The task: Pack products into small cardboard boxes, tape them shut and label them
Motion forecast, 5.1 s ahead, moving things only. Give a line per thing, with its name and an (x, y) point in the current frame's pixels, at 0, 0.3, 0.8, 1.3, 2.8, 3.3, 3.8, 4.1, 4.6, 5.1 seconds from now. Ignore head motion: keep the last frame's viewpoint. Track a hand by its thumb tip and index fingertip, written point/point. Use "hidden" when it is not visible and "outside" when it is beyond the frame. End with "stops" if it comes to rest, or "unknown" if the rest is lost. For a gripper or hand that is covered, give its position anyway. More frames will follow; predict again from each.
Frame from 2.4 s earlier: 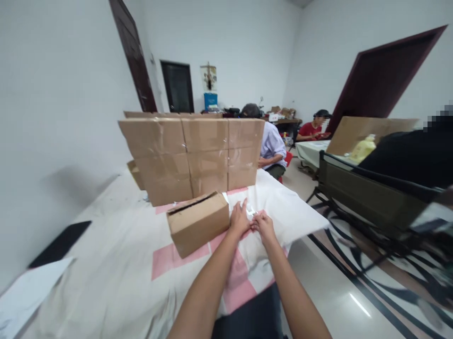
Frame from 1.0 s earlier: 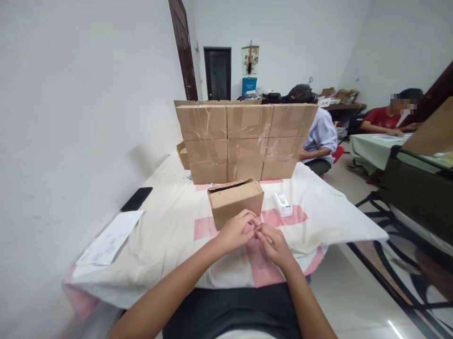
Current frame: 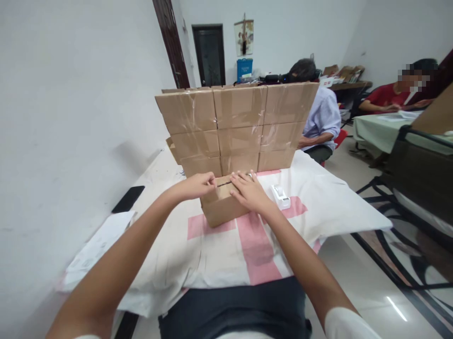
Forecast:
small brown cardboard box: (226, 201) (225, 197) (224, 198) (224, 194) (202, 205) stops
white label sheet: hidden hidden hidden (254, 179) (243, 182) (243, 177) (244, 171) (250, 168) (254, 171) (255, 171)
right hand: (233, 189)/(229, 179) (231, 190)/(229, 182) (231, 190)/(229, 184) (233, 191)/(242, 172) (239, 196)/(247, 182) (244, 185)/(245, 181) (244, 179)/(244, 179) (248, 176)/(246, 175) stops

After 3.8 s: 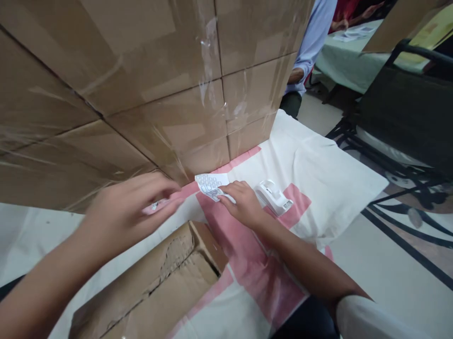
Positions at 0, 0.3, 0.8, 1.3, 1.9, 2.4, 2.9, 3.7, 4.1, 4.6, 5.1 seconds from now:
white label sheet: (213, 186) (222, 181) (231, 186) (233, 186) (228, 180) (232, 165) (214, 188) (215, 195) (217, 194) (217, 196) (227, 213)
small white sticker label: hidden hidden hidden hidden hidden (215, 196) (206, 259) outside outside outside (228, 301)
left hand: (177, 205)/(176, 197) (220, 184)/(217, 183) (218, 181)/(220, 183) (219, 181)/(224, 179) (225, 190)/(229, 190) (211, 200)/(209, 192) (208, 274)/(197, 265) outside outside outside (227, 310)/(213, 289)
right hand: (219, 196)/(217, 193) (223, 190)/(218, 186) (228, 188)/(220, 184) (228, 188)/(220, 185) (233, 185)/(225, 180) (248, 183)/(239, 170) (227, 207)/(226, 197) (225, 214)/(222, 196) (225, 217)/(220, 199) (230, 219)/(226, 213) (235, 311)/(228, 297)

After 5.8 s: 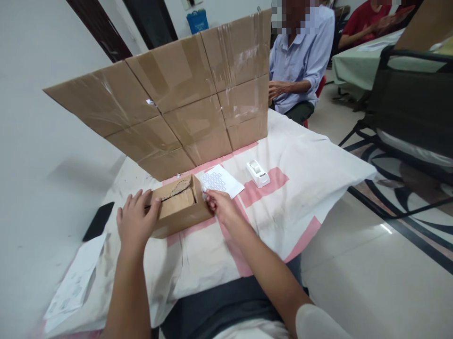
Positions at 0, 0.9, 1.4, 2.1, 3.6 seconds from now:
right hand: (206, 189)/(208, 195) (207, 192)/(208, 196) (206, 190)/(209, 191) (209, 188)/(212, 185) (204, 197)/(209, 195)

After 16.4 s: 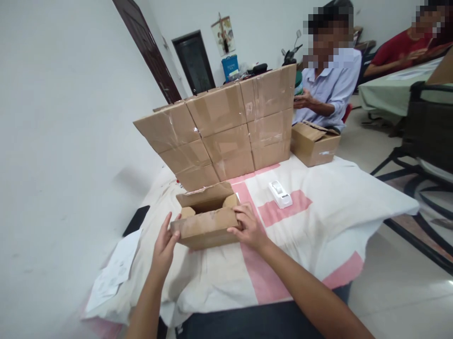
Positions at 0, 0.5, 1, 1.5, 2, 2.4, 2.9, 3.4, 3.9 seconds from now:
long brown cardboard box: (207, 220) (210, 222) (216, 222) (218, 222) (205, 226) stops
left hand: (179, 229)/(171, 212) (184, 227)/(188, 209) (211, 225)/(208, 208) (211, 229)/(209, 208) (289, 209)/(291, 189) (289, 203)/(283, 183) (287, 201)/(274, 180) stops
right hand: (228, 229)/(230, 222) (234, 220)/(240, 191) (233, 219)/(231, 206) (255, 200)/(250, 188) (289, 181)/(285, 191) (286, 182)/(284, 188) (281, 188)/(285, 184) (282, 190)/(286, 187) (285, 193)/(288, 189)

